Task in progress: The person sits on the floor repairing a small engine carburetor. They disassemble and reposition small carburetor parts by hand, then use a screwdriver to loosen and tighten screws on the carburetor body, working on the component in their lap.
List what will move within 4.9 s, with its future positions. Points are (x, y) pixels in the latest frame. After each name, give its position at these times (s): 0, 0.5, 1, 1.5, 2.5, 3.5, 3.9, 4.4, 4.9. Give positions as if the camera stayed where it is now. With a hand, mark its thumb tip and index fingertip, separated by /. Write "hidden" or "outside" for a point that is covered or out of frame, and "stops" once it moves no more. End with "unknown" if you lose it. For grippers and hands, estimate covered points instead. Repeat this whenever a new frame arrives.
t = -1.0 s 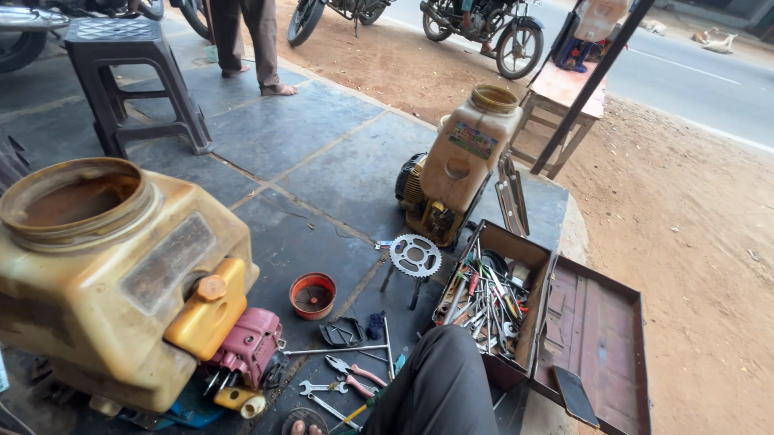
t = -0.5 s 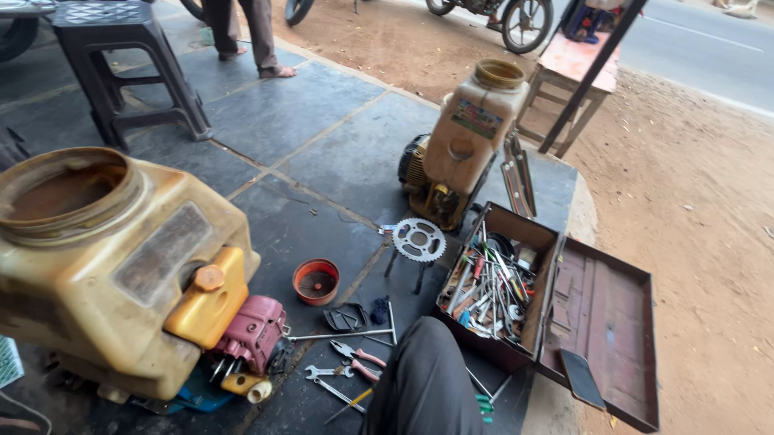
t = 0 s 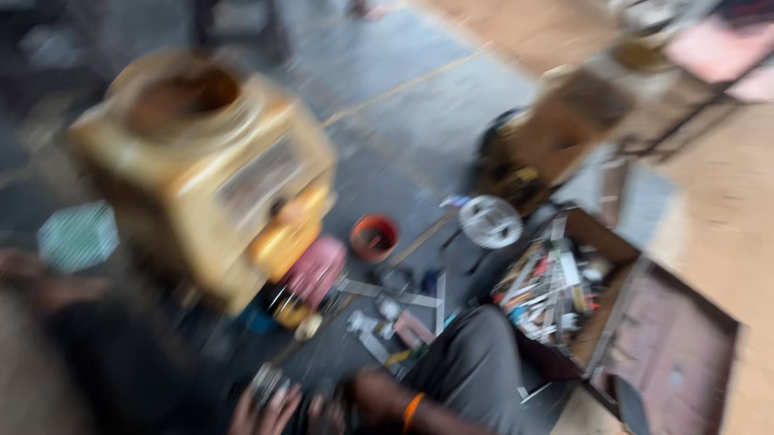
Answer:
small metal carburetor: (269, 387) (321, 379) (324, 382) (306, 407) (361, 386) (355, 383) (357, 385) (355, 388) (338, 412)
green-handled screwdriver: hidden hidden hidden (330, 402) (397, 354) (385, 371) (387, 378) (391, 383) (372, 413)
left hand: (280, 388)/(274, 369) (331, 397)/(314, 365) (339, 398)/(318, 364) (327, 413)/(304, 380) (375, 402)/(356, 364) (374, 396)/(353, 360) (374, 396)/(354, 360) (371, 401)/(353, 368) (351, 420)/(339, 386)
right hand: (351, 389)/(352, 385) (408, 364)/(391, 362) (403, 364)/(391, 353) (371, 346)/(372, 338) (427, 352)/(426, 328) (412, 373)/(410, 351) (411, 382)/(409, 359) (408, 380)/(423, 364) (379, 431)/(386, 410)

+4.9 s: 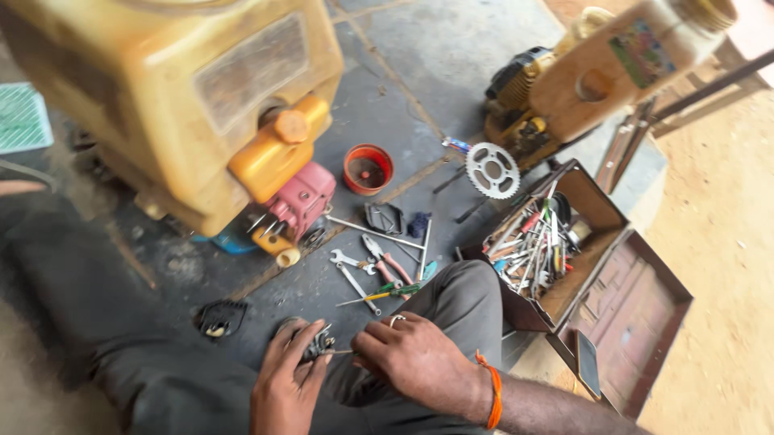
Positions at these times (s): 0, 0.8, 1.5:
small metal carburetor: (316, 344) (332, 332) (309, 345)
green-handled screwdriver: (356, 352) (374, 336) (356, 348)
left hand: (329, 352)/(319, 320) (353, 343)/(338, 307) (320, 357)/(311, 328)
right hand: (358, 367)/(368, 349) (385, 346)/(377, 323) (349, 362)/(362, 344)

